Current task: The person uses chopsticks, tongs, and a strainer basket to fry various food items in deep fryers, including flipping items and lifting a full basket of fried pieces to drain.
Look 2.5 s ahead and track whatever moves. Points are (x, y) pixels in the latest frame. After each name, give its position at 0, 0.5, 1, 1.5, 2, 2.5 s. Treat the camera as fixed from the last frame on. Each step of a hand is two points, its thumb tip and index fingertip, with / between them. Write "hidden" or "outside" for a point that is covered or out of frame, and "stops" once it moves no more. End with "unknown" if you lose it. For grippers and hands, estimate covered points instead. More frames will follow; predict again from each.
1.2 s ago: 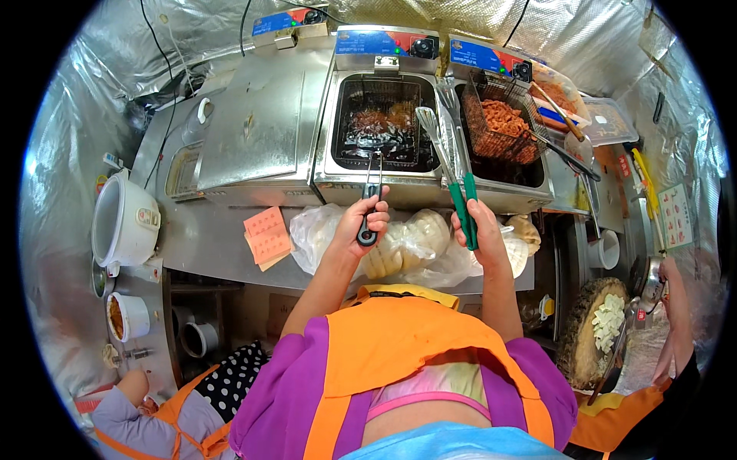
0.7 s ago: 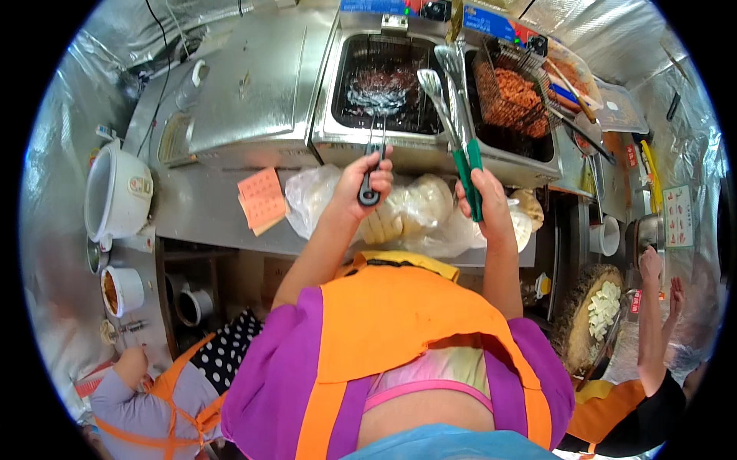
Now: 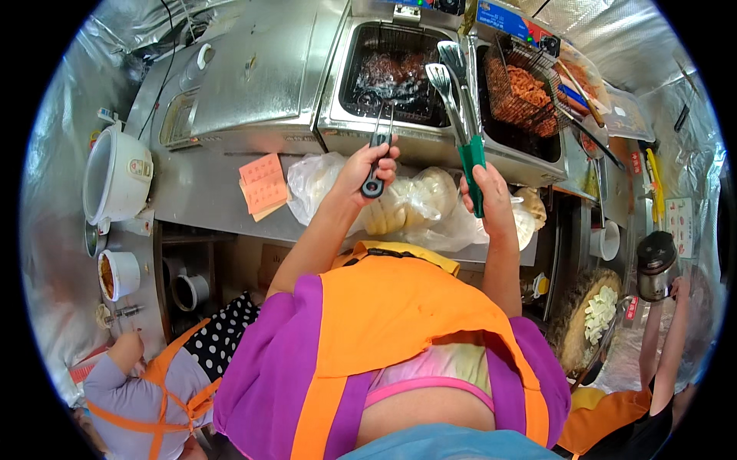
wire fryer basket with black handle: (394, 71) (400, 66) (398, 36) (407, 25) (409, 21) (414, 17)
metal tongs with green handles: (463, 124) (483, 105) (488, 124) (449, 82) (450, 95) (425, 86)
round golden fried bun: hidden (428, 60) (429, 61) (433, 61) (422, 75) (423, 80)
left hand: (383, 144)/(395, 139) (373, 152)/(388, 144) (346, 137)/(378, 125) (352, 107)/(386, 95) (347, 100)/(381, 85) (339, 94)/(379, 80)
right hand: (478, 167)/(469, 173) (489, 164)/(495, 153) (506, 168)/(521, 143) (467, 109)/(471, 105) (469, 122)/(479, 121) (437, 113)/(441, 105)

